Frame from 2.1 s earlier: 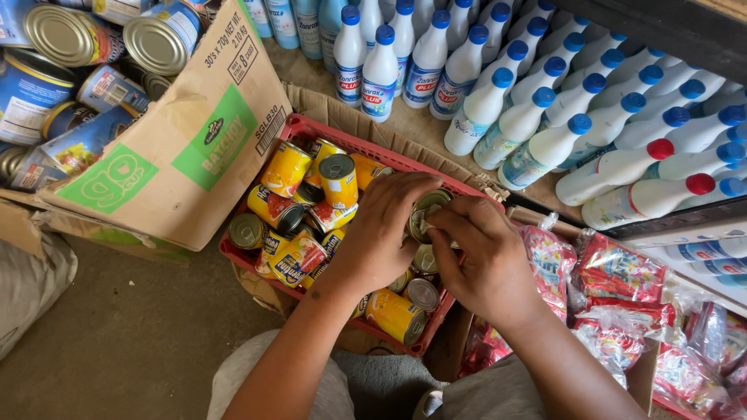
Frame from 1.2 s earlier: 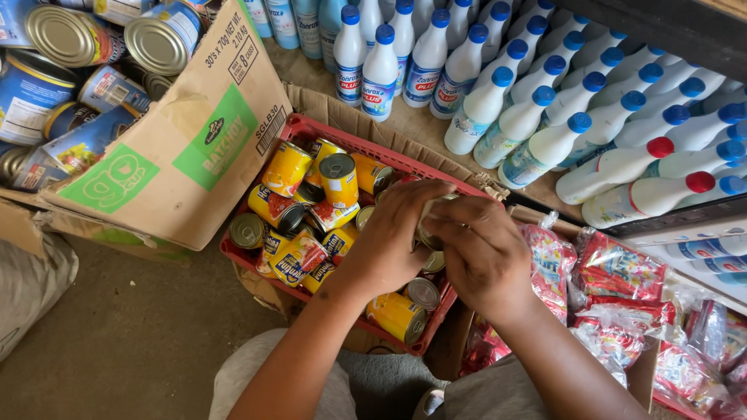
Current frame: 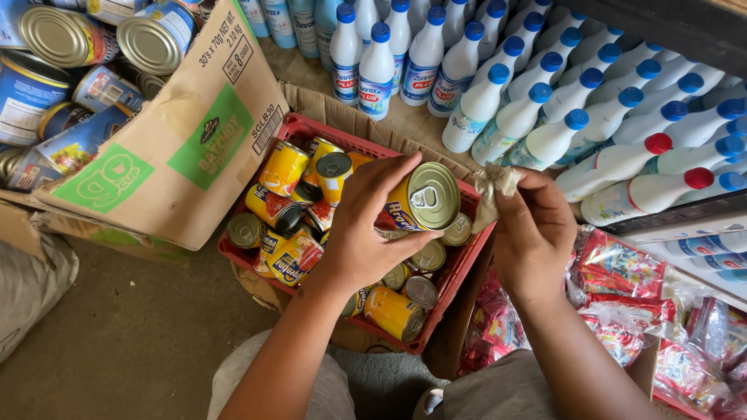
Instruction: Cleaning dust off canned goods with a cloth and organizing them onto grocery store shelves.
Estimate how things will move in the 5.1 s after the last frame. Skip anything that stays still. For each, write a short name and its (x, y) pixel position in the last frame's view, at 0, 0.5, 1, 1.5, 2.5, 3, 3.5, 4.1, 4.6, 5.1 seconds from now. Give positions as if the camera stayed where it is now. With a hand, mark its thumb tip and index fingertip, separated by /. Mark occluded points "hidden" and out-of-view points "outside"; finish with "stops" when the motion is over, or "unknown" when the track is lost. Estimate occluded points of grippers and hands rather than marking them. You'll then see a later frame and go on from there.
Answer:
yellow Argentina pull-tab can: (421, 199) (421, 206) (432, 248) (412, 222) (419, 211) (428, 238) (430, 212) (438, 220) (430, 208) (426, 218)
small crumpled whitish cloth: (493, 190) (457, 204) (443, 215) (429, 256) (449, 226) (436, 221) (441, 245) (473, 212) (459, 224) (416, 243)
left hand: (441, 232)/(419, 156) (430, 222)/(434, 171) (439, 285)/(456, 217) (415, 264)/(430, 187) (415, 240)/(425, 179) (443, 266)/(453, 204) (425, 235)/(438, 177) (435, 248)/(445, 187) (429, 231)/(438, 172) (438, 246)/(443, 192)
right hand: (500, 187)/(507, 174) (458, 204)/(467, 193) (456, 212)/(446, 217) (440, 238)/(425, 242) (467, 227)/(457, 208) (448, 213)/(446, 209) (451, 237)/(448, 232) (471, 203)/(474, 200) (457, 223)/(463, 218) (427, 230)/(422, 229)

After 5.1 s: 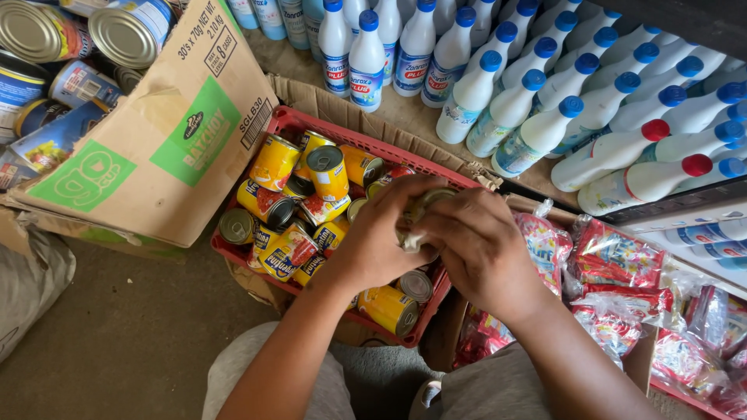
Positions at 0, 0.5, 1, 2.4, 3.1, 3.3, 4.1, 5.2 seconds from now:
yellow Argentina pull-tab can: (421, 213) (414, 206) (420, 211) (434, 206) (387, 202) (372, 194) (490, 125) hidden
small crumpled whitish cloth: (411, 239) (467, 195) (464, 194) (438, 224) (422, 216) (418, 225) hidden hidden
left hand: (434, 242)/(438, 187) (429, 238)/(419, 167) (432, 237)/(428, 174) (433, 238)/(442, 179) (395, 230)/(390, 172) (379, 220)/(369, 168) (512, 183)/(468, 45) unknown
right hand: (422, 226)/(416, 225) (480, 184)/(478, 178) (472, 199)/(484, 165) (439, 223)/(431, 216) (432, 220)/(431, 208) (414, 232)/(410, 221) (478, 213)/(505, 105) unknown

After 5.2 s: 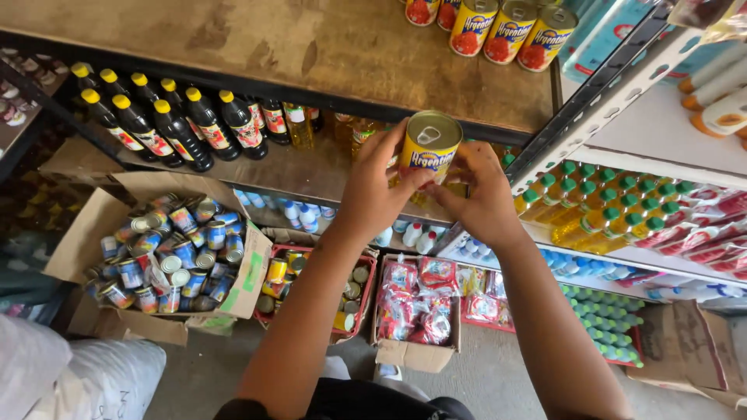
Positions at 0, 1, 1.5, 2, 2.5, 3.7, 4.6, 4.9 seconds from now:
yellow Argentina pull-tab can: (430, 148) (444, 51) (444, 25) (445, 13) stops
left hand: (437, 171)/(408, 120) (442, 75)/(425, 41) (443, 49)/(423, 27) (441, 50)/(421, 12) (442, 53)/(426, 16) (444, 56)/(436, 25) (440, 55)/(432, 28) (436, 54)/(431, 45)
right hand: (427, 189)/(443, 149) (443, 76)/(466, 48) (447, 58)/(455, 51) (449, 56)/(458, 28) (461, 48)/(477, 22) (456, 52)/(475, 30) (452, 54)/(470, 34) (450, 56)/(458, 49)

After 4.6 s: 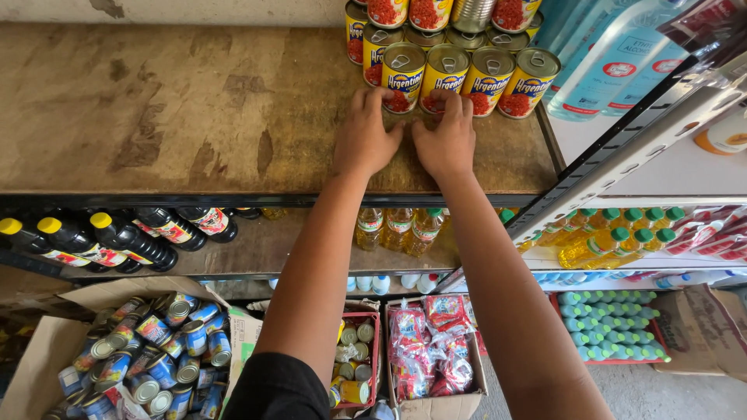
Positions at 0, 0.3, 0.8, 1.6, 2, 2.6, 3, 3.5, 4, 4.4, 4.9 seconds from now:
small crumpled whitish cloth: (345, 351) (345, 351) (345, 351) (345, 351) (345, 351) (345, 351) (345, 351) (357, 364) (368, 376) (354, 394) outside
yellow Argentina pull-tab can: hidden hidden hidden hidden hidden (345, 346) (345, 346) (345, 346) (345, 374) (338, 411) (333, 418)
left hand: (401, 128)/(388, 98) (396, 126)/(389, 117) (391, 141)/(392, 122) (353, 345)/(344, 336) (323, 414)/(319, 398) (348, 381)/(343, 370) (349, 378)/(343, 370) (346, 369)/(338, 352) (351, 380)/(333, 366) (329, 401)/(326, 381) (316, 407)/(331, 388)
right hand: (415, 122)/(435, 98) (414, 123)/(422, 114) (408, 122)/(417, 126) (344, 337)/(339, 331) (356, 403)/(346, 394) (358, 386)/(347, 375) (368, 372)/(362, 361) (370, 378)/(366, 368) (368, 380)/(366, 370) (363, 396)/(356, 385) outside

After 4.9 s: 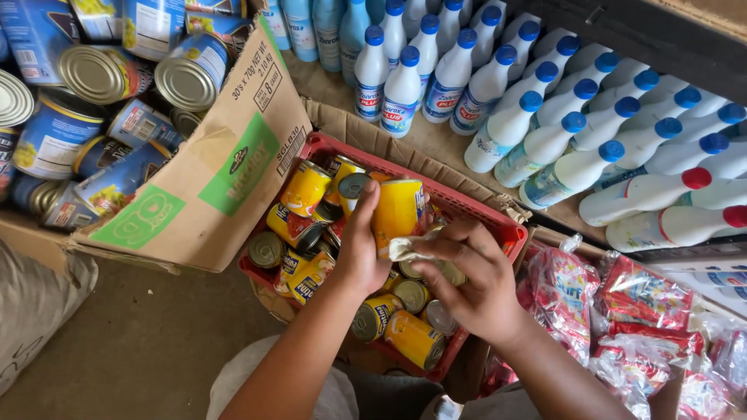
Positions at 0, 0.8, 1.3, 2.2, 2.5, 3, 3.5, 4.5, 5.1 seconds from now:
small crumpled whitish cloth: (409, 250) (460, 203) (446, 204) (401, 266) (418, 237) (438, 220) (432, 221) (396, 250) (413, 253)
yellow Argentina pull-tab can: (399, 216) (431, 252) (435, 250) (413, 229) (423, 248) (429, 256) (427, 259) (412, 264) (420, 271)
left hand: (371, 183)/(408, 179) (429, 207)/(440, 202) (427, 207)/(434, 206) (384, 194)/(398, 200) (401, 202)/(407, 201) (434, 219)/(417, 202) (411, 210)/(436, 208) (395, 205)/(430, 203) (407, 215)/(430, 210)
right hand: (414, 259)/(415, 246) (455, 225)/(468, 191) (449, 224)/(456, 201) (418, 263)/(408, 258) (432, 238)/(428, 228) (460, 223)/(455, 214) (458, 224)/(453, 212) (432, 253)/(430, 244) (444, 251)/(439, 240)

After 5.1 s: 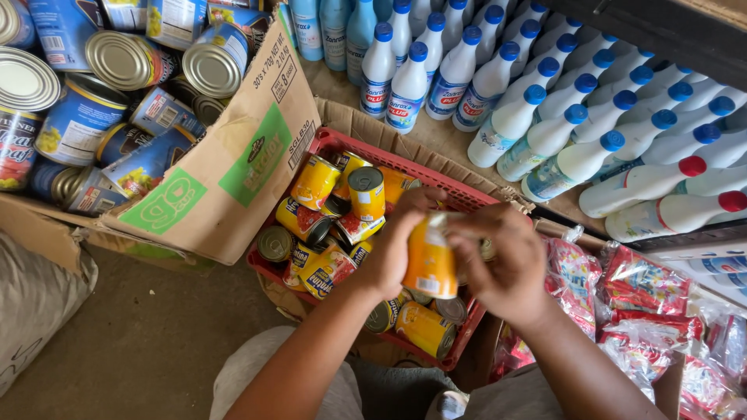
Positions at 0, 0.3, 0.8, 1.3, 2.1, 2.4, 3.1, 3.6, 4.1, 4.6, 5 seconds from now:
small crumpled whitish cloth: (439, 225) (421, 243) (421, 242) (419, 238) (455, 209) (414, 244) (427, 244) (419, 244) (438, 230) (454, 203) (426, 236)
yellow Argentina pull-tab can: (433, 255) (419, 225) (425, 227) (423, 216) (440, 247) (422, 218) (423, 226) (423, 222) (434, 228) (443, 237) (430, 220)
left hand: (419, 202)/(439, 198) (402, 192)/(413, 178) (401, 187)/(412, 175) (402, 187)/(418, 168) (425, 206)/(447, 193) (402, 193)/(412, 176) (408, 188)/(425, 178) (402, 189)/(416, 174) (427, 193)/(432, 179) (430, 203)/(440, 183) (416, 186)/(423, 176)
right hand: (457, 234)/(452, 224) (427, 261)/(425, 250) (437, 254)/(429, 238) (430, 248)/(428, 242) (471, 220)/(469, 209) (431, 253)/(430, 248) (441, 250)/(437, 241) (436, 251)/(430, 245) (451, 241)/(450, 235) (467, 212)/(471, 209) (437, 241)/(438, 235)

